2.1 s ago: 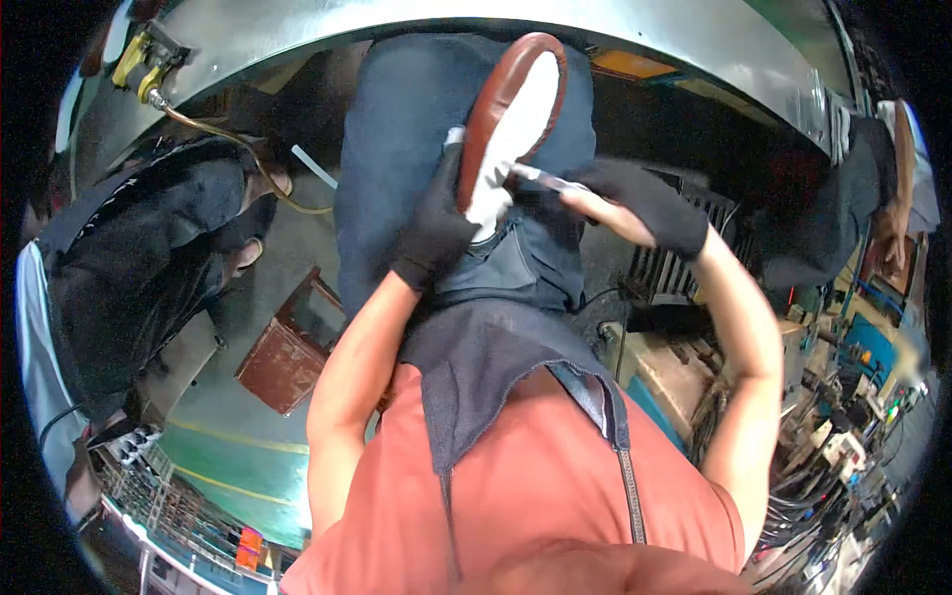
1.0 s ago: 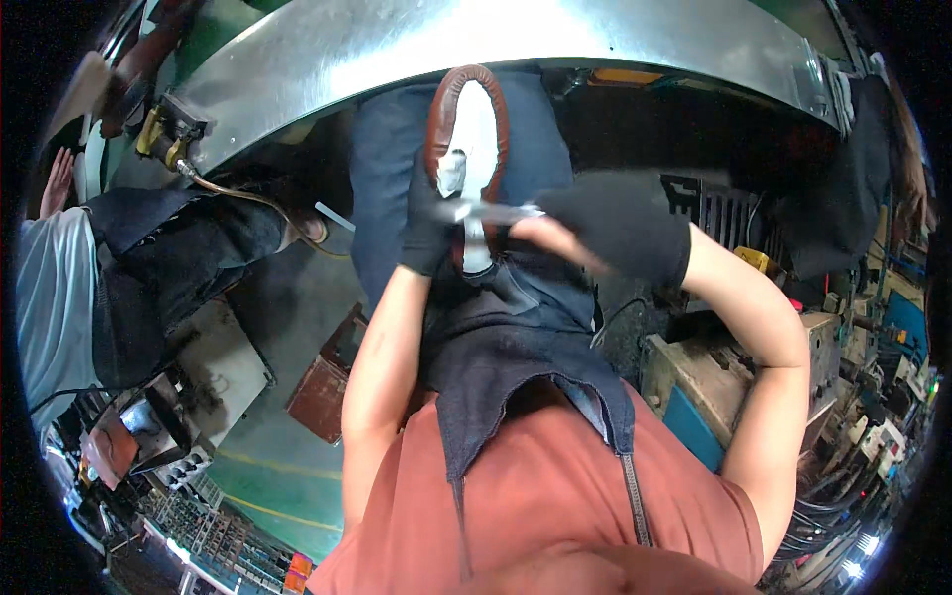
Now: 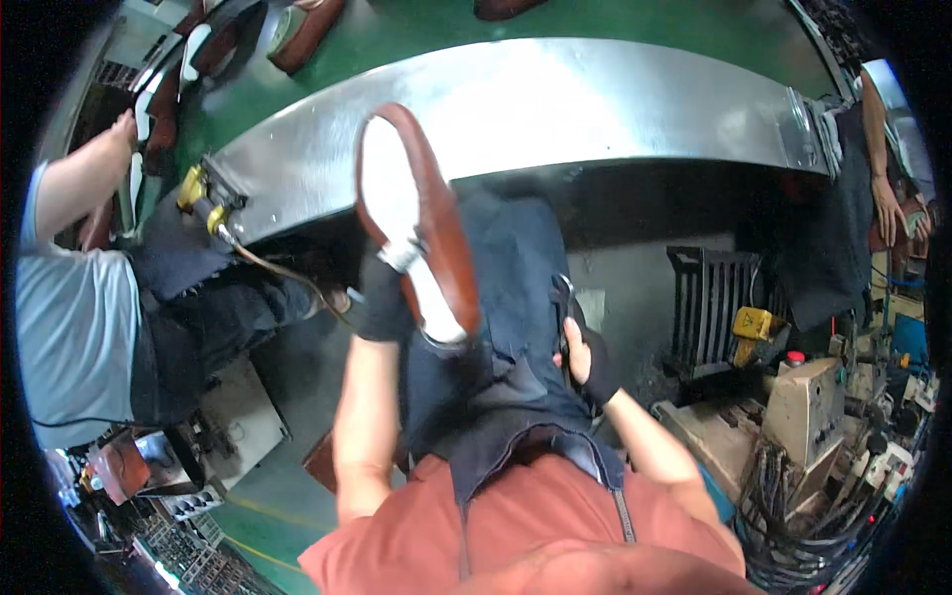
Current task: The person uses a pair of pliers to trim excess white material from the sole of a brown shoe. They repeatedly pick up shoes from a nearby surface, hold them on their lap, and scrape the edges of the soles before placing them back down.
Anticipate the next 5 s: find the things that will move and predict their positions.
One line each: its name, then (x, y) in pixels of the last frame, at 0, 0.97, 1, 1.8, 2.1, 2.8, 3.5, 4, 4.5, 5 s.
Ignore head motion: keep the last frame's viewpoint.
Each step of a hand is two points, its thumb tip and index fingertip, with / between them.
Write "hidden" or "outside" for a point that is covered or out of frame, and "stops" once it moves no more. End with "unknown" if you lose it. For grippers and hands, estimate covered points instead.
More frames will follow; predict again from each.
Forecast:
metal lasting pliers: (565, 320) (535, 261) (534, 262) (537, 314) (488, 331) (528, 451) (505, 342) (537, 272) (575, 285) (551, 329)
brown shoe with white sole: (416, 220) (354, 23) (354, 23) (354, 23) (354, 23) hidden hidden hidden hidden hidden
brown shoe with white sole: (509, 7) outside outside (465, 353) (466, 350) (487, 400) (459, 319) (502, 300) (521, 280) (498, 303)
left hand: (408, 232)/(410, 208) (536, 19)/outside (542, 30)/outside (452, 276)/(455, 252) (440, 253)/(479, 250) (470, 372)/(481, 351) (423, 278)/(456, 272) (491, 325)/(478, 288) (520, 277)/(491, 243) (473, 366)/(481, 352)
right hand: (569, 318)/(558, 345) (537, 270)/(537, 249) (537, 272)/(536, 252) (549, 324)/(540, 353) (509, 320)/(474, 340) (534, 457)/(526, 426) (510, 380)/(513, 372) (551, 285)/(578, 302) (597, 303)/(626, 298) (560, 345)/(570, 355)

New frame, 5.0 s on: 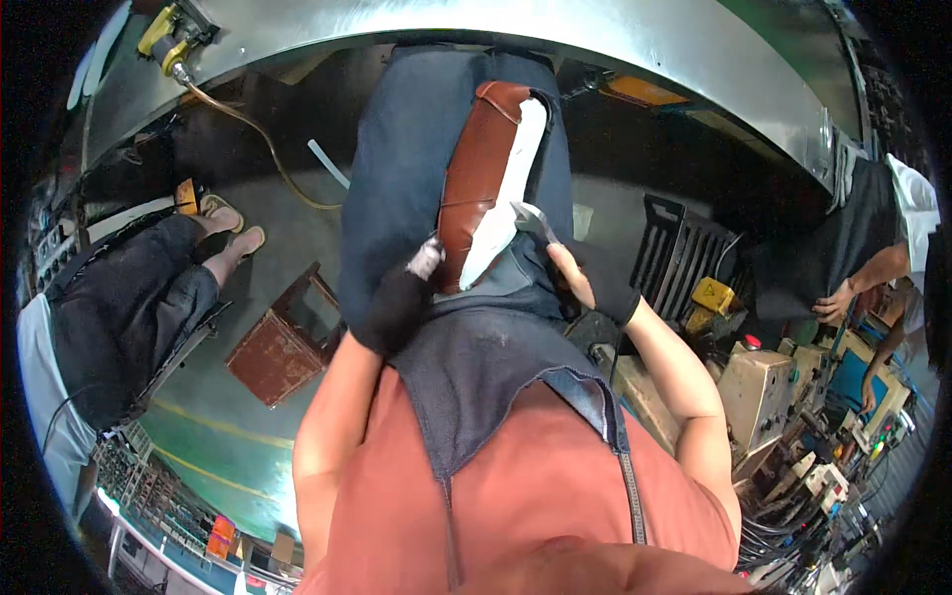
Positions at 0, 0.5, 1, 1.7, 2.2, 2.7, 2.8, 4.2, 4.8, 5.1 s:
metal lasting pliers: (541, 231) (530, 224) (545, 241) (629, 232) (508, 205) (481, 220) (461, 242) (539, 201) (522, 157) (518, 163)
brown shoe with white sole: (492, 184) (519, 147) (522, 161) (400, 157) (526, 147) (462, 120) (478, 127) (375, 88) outside outside
left hand: (448, 252)/(456, 240) (499, 218)/(487, 186) (503, 238)/(465, 186) (362, 180)/(349, 146) (491, 203)/(470, 141) (463, 174)/(426, 136) (476, 164)/(454, 129) (341, 63)/(364, 60) unknown
right hand: (550, 250)/(554, 265) (555, 261)/(566, 270) (543, 265)/(538, 272) (619, 257)/(598, 275) (550, 227)/(575, 227) (508, 242)/(530, 224) (511, 237)/(530, 220) (548, 210)/(526, 221) (526, 149)/(514, 152) (518, 162)/(509, 165)

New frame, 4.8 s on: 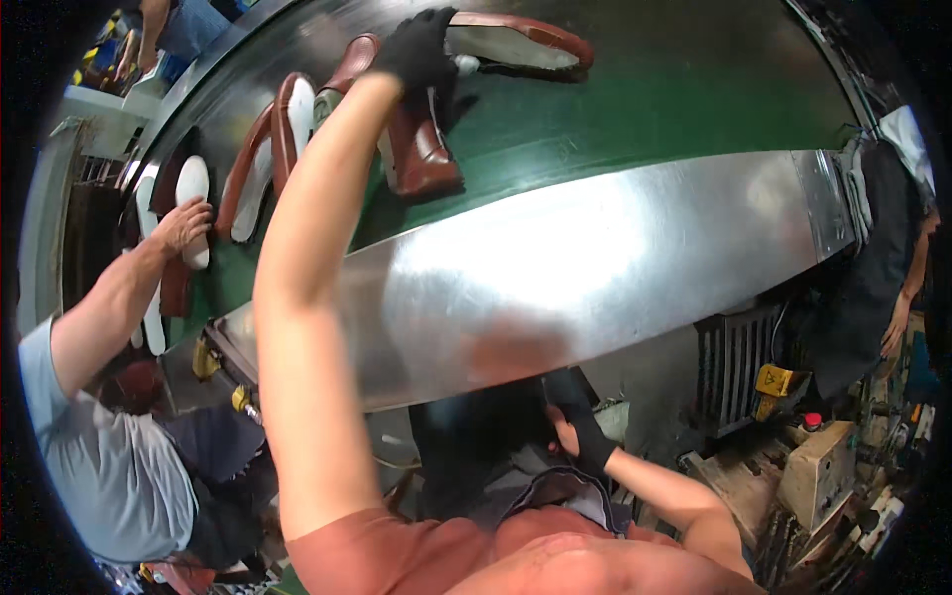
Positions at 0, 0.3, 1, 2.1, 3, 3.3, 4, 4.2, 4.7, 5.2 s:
metal lasting pliers: (550, 409) (550, 409) (583, 436) (533, 523) (571, 552) (556, 460) (551, 447) (572, 456) (573, 468) (530, 519)
brown shoe with white sole: (513, 45) (562, 32) (442, 485) (509, 548) (531, 521) (526, 462) (528, 446) (543, 442) (527, 443) (523, 439)
left hand: (472, 61)/(452, 7) (575, 62)/(533, 31) (396, 482)/(371, 459) (469, 547)/(493, 521) (485, 479)/(505, 460) (525, 453)/(498, 427) (518, 460)/(506, 427) (544, 448)/(510, 422) (505, 491)/(518, 471) (539, 488)/(525, 460)
right hand: (551, 406)/(544, 400) (548, 413)/(544, 411) (588, 446)/(577, 459) (534, 537)/(529, 520) (563, 546)/(559, 527) (560, 466)/(555, 478) (567, 468)/(593, 460) (592, 473)/(622, 467) (582, 484)/(590, 487) (551, 536)/(561, 522)

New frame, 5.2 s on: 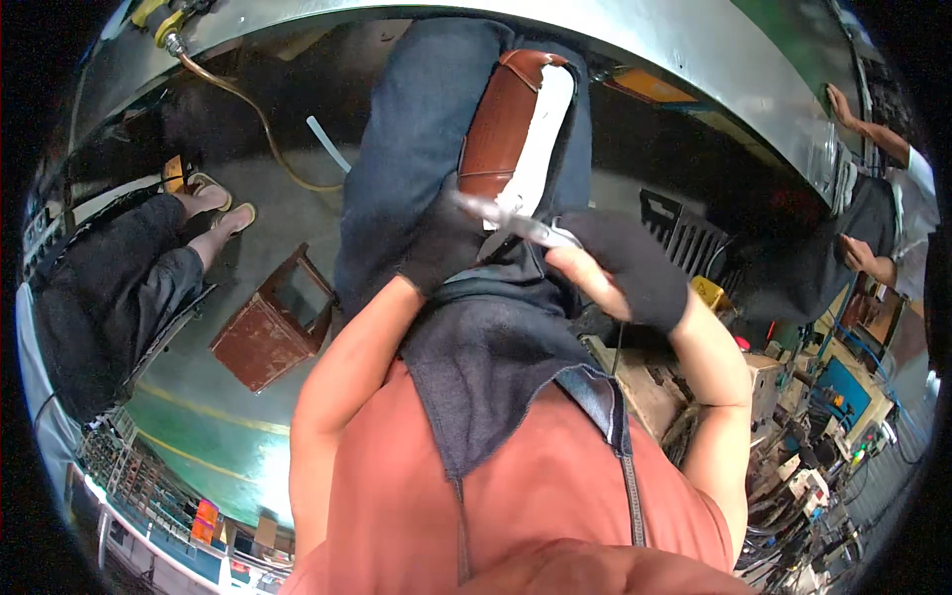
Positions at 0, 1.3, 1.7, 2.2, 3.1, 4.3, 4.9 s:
metal lasting pliers: (521, 225) (592, 220) (530, 202) (481, 229) (528, 197) (544, 133) (548, 130)
brown shoe with white sole: (516, 137) (528, 148) (511, 136) (489, 124) (494, 131) hidden hidden
left hand: (511, 219)/(502, 175) (496, 180)/(488, 141) (520, 215)/(483, 141) (477, 138)/(474, 114) (489, 121)/(495, 104) unknown
right hand: (555, 254)/(561, 248) (604, 249)/(606, 269) (553, 222)/(572, 229) (517, 251)/(526, 232) (571, 239)/(566, 233) (551, 144)/(537, 152) (552, 137)/(532, 141)

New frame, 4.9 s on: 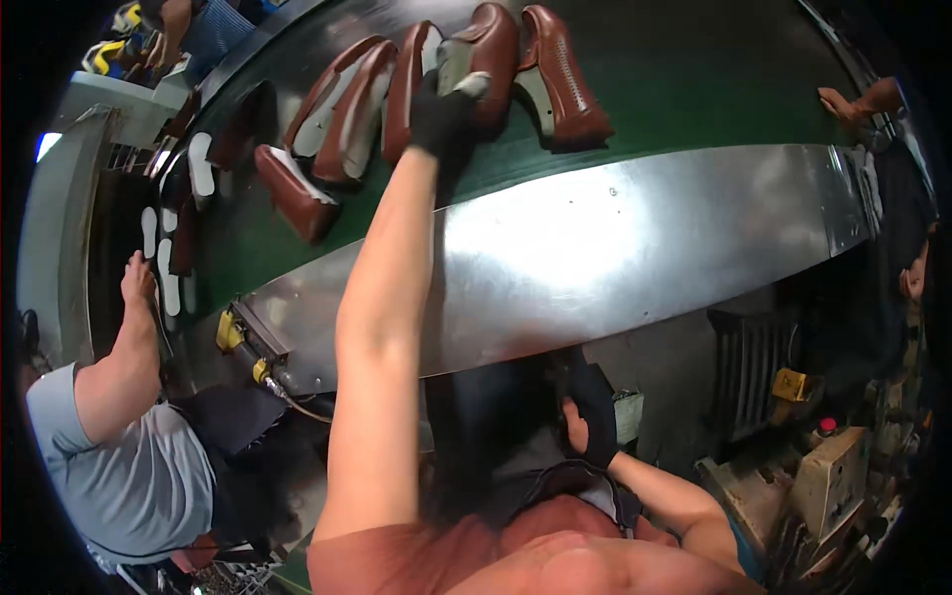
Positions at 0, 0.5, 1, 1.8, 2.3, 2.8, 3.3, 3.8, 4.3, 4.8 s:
metal lasting pliers: (565, 390) (558, 409) (587, 452) (557, 483) (540, 492) (520, 493) (556, 561) (574, 570) (557, 454) (567, 440)
brown shoe with white sole: (482, 67) (454, 110) (477, 470) (521, 474) (521, 478) (512, 480) (529, 529) (548, 511) (539, 431) (542, 439)
left hand: (481, 87)/(460, 74) (474, 164)/(444, 142) (444, 483)/(424, 460) (467, 483)/(517, 445) (468, 482)/(510, 452) (490, 483)/(514, 469) (518, 525)/(524, 512) (452, 521)/(470, 511) (513, 427)/(499, 398) (527, 479)/(515, 448)
right hand: (566, 402)/(558, 398) (566, 417)/(558, 412) (594, 463)/(570, 469) (569, 497)/(556, 496) (557, 507)/(549, 495) (520, 510)/(509, 494) (561, 562)/(557, 538) (570, 562)/(575, 540) (564, 456)/(562, 478) (574, 458)/(604, 452)

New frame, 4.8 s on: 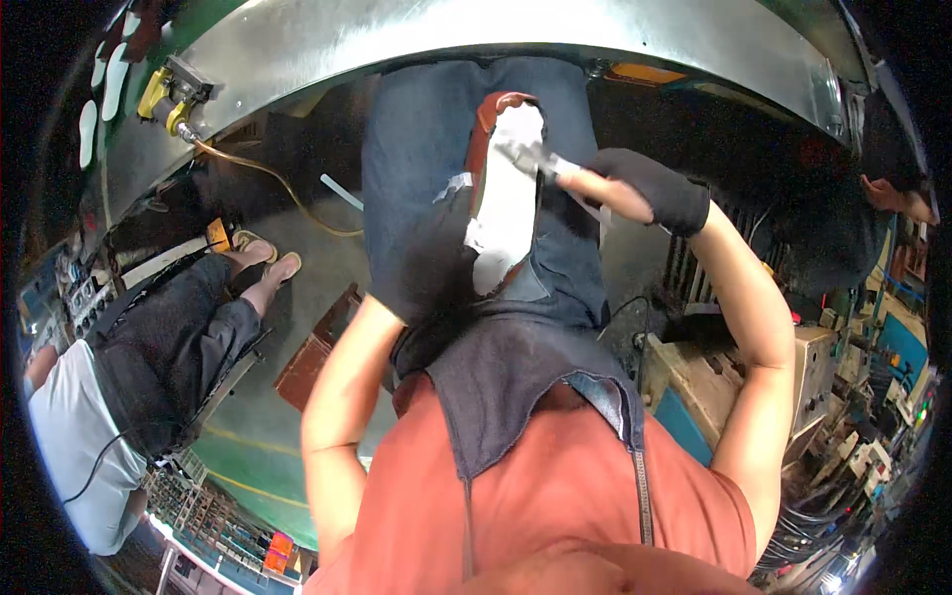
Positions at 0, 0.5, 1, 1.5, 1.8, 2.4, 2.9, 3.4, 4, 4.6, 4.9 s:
metal lasting pliers: (547, 164) (573, 189) (547, 232) (528, 234) (583, 212) (578, 221) (555, 232) (556, 222) (579, 235) (578, 226) (568, 233)
brown shoe with white sole: (504, 190) (531, 167) (494, 193) (509, 163) (509, 172) (507, 171) (517, 184) (518, 179) (533, 185) (528, 172) (523, 187)
left hand: (484, 231)/(471, 182) (525, 181)/(505, 121) (461, 269)/(468, 243) (512, 243)/(488, 211) (512, 245)/(476, 204) (499, 246)/(476, 194) (511, 260)/(492, 218) (517, 257)/(505, 213) (521, 269)/(502, 215) (523, 219)/(476, 179) (498, 266)/(487, 226)
right hand: (559, 181)/(591, 199) (600, 207)/(632, 214) (561, 245)/(567, 268) (543, 250)/(551, 248) (582, 239)/(571, 271) (582, 260)/(581, 275) (572, 255)/(589, 264) (574, 244)/(595, 246) (585, 252)/(597, 247) (599, 255)/(618, 253) (579, 259)/(586, 268)

